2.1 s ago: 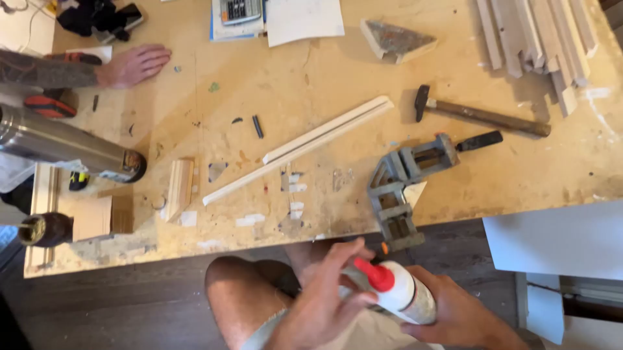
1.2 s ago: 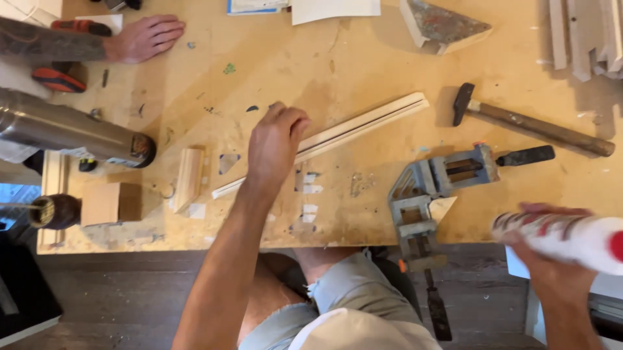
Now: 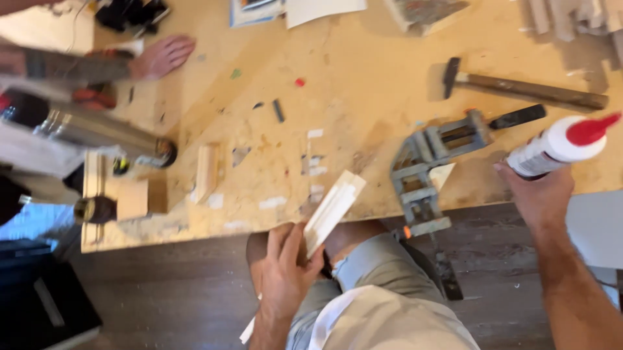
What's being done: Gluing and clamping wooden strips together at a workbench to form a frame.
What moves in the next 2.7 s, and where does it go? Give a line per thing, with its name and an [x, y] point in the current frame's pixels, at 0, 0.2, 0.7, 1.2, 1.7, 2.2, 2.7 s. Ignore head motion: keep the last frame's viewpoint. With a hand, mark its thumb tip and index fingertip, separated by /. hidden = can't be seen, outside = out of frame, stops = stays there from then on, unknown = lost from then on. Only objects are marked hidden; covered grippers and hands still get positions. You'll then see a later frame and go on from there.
white glue bottle with red nozzle: [555, 148] [541, 158] [544, 161] [544, 161] [544, 161] [581, 150] outside
pair of long pale wooden strips: [310, 243] [295, 280] [320, 302] [328, 292] [331, 291] [337, 295] [354, 299]
left hand: [318, 246]/[304, 222] [307, 279]/[287, 260] [332, 297]/[313, 277] [338, 292]/[321, 270] [340, 297]/[323, 270] [343, 301]/[329, 278] [358, 310]/[349, 279]
right hand: [498, 164]/[529, 149] [495, 174]/[541, 153] [343, 271]/[344, 261] [354, 264]/[355, 254] [365, 281]/[371, 237] [598, 167]/[550, 137] [569, 155]/[610, 138]

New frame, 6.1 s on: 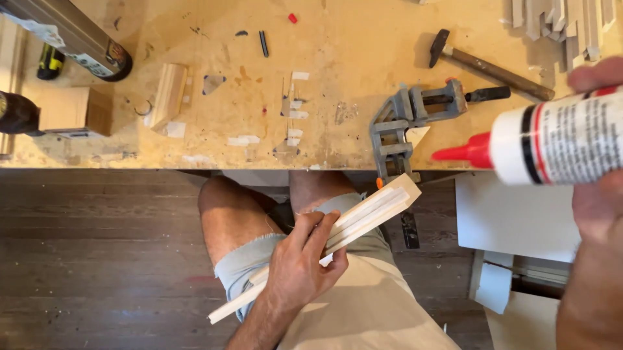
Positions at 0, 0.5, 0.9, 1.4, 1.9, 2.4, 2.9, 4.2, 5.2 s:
white glue bottle with red nozzle: [560, 142] [531, 148] [531, 146] [525, 160] [527, 148] [525, 150] [522, 154] [518, 143] [522, 169]
left hand: [338, 248]/[336, 213] [341, 251]/[338, 215] [340, 251]/[336, 215] [340, 250]/[336, 213] [339, 250]/[335, 213] [337, 249]/[333, 213] [336, 248]/[331, 213] [331, 247]/[327, 212] [328, 243]/[322, 211]
right hand: [615, 178]/[613, 96] [539, 171]/[544, 101] [547, 171]/[546, 101] [529, 190]/[535, 114] [530, 173]/[541, 107] [531, 175]/[540, 106] [537, 175]/[538, 107] [526, 166]/[530, 102] [532, 191]/[538, 118]

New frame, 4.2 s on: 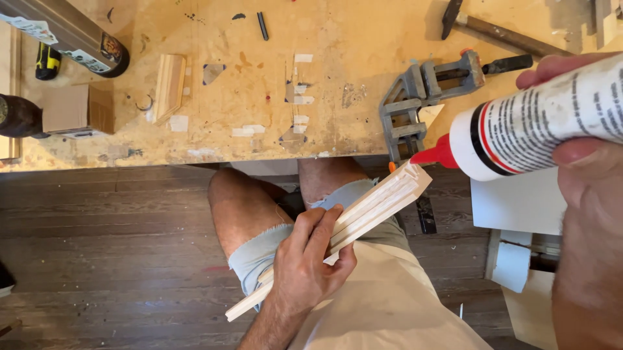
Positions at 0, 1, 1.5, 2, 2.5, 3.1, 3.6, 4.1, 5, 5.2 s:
white glue bottle with red nozzle: [545, 122] [550, 151] [542, 151] [544, 141] [542, 150] [543, 138] [544, 138] [544, 124] [478, 45] [306, 36]
pair of long pale wooden strips: [337, 236] [332, 232] [330, 230] [330, 231] [328, 231] [328, 229] [327, 230] [327, 230] [319, 221] [267, 195]
left hand: [343, 241]/[337, 206] [339, 238]/[332, 205] [337, 237]/[329, 204] [334, 236]/[327, 204] [335, 235]/[326, 204] [333, 236]/[325, 203] [333, 236]/[325, 203] [332, 235]/[325, 203] [324, 228]/[314, 194] [273, 207]/[253, 177]
right hand: [555, 148]/[559, 76] [561, 176]/[568, 93] [559, 183]/[562, 95] [562, 172]/[564, 86] [566, 188]/[561, 96] [564, 170]/[560, 88] [575, 157]/[567, 82] [557, 146]/[568, 75] [499, 15]/[468, 25] [308, 22]/[297, 27]

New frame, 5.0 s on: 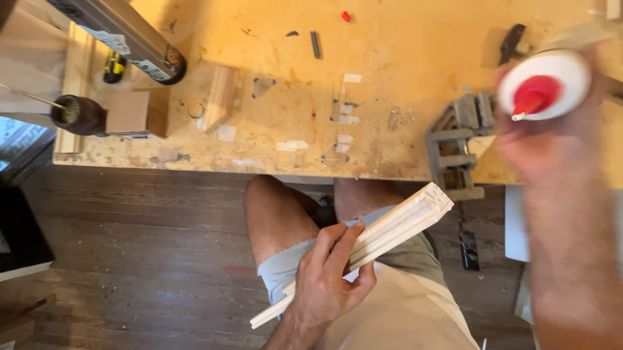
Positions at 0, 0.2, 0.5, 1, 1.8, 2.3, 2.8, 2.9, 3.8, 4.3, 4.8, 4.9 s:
white glue bottle with red nozzle: [545, 87] [357, 61] [266, 27] [273, 34] stops
pair of long pale wooden strips: [360, 251] [311, 220] [289, 225] [268, 235] [290, 244] [303, 241] [316, 253] [317, 256] [319, 260] [317, 251] stops
left hand: [364, 258]/[358, 223] [315, 231]/[299, 200] [295, 233]/[273, 201] [280, 232]/[255, 207] [299, 248]/[277, 219] [311, 246]/[290, 216] [328, 261]/[319, 233] [325, 265]/[319, 234] [330, 269]/[325, 242] [326, 255]/[307, 227] stops
right hand: [572, 59]/[534, 64] [362, 48]/[349, 51] [279, 12]/[253, 24] [308, 28]/[294, 27] [358, 215]/[340, 155] [365, 241]/[349, 186] [382, 153]/[418, 75] [408, 126]/[417, 72] [430, 237]/[378, 190] [390, 245]/[375, 169] [393, 245]/[369, 176] [389, 242]/[365, 173]

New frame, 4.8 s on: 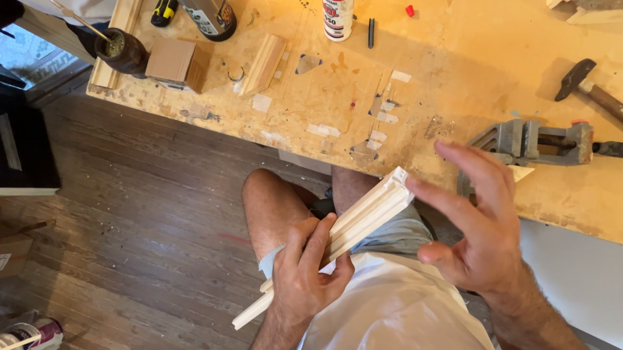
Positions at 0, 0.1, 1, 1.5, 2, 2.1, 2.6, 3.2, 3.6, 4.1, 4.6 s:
pair of long pale wooden strips: [334, 242] [334, 242] [336, 241] [336, 242] [338, 242] [339, 242] [338, 241] [339, 242] [338, 242] [347, 250] [349, 250]
left hand: [339, 249]/[330, 216] [340, 249]/[331, 217] [340, 250]/[331, 217] [340, 248]/[330, 217] [342, 250]/[334, 217] [342, 250]/[334, 217] [339, 249]/[332, 216] [343, 251]/[334, 218] [341, 244]/[334, 215] [353, 260]/[352, 228] [354, 264]/[353, 231]
right hand: [425, 255]/[410, 181] [420, 251]/[406, 177] [406, 264]/[386, 189] [411, 257]/[395, 182] [425, 254]/[412, 190] [445, 260]/[426, 200] [422, 268]/[411, 202] [399, 246]/[450, 172] [395, 200]/[499, 135] [503, 163]/[413, 117] [527, 176]/[418, 120]

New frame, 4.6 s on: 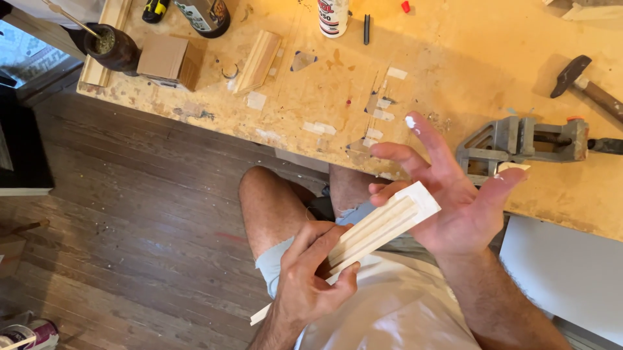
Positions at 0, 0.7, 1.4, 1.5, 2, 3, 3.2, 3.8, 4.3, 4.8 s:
pair of long pale wooden strips: [345, 250] [332, 248] [334, 250] [334, 250] [328, 246] [354, 264] [358, 262] [353, 271] [345, 258] [356, 258]
left hand: [350, 264]/[349, 231] [338, 261]/[334, 229] [339, 264]/[338, 232] [339, 264]/[337, 232] [337, 261]/[333, 228] [354, 274]/[356, 240] [360, 276]/[361, 238] [358, 280]/[359, 244] [352, 276]/[353, 244] [359, 276]/[362, 246]
right hand: [524, 175]/[414, 118] [549, 238]/[465, 137] [485, 250]/[396, 165] [482, 251]/[396, 165] [508, 262]/[418, 182] [530, 208]/[384, 148] [495, 219]/[363, 158] [454, 231]/[352, 175] [593, 334]/[533, 158] [414, 314]/[511, 243]

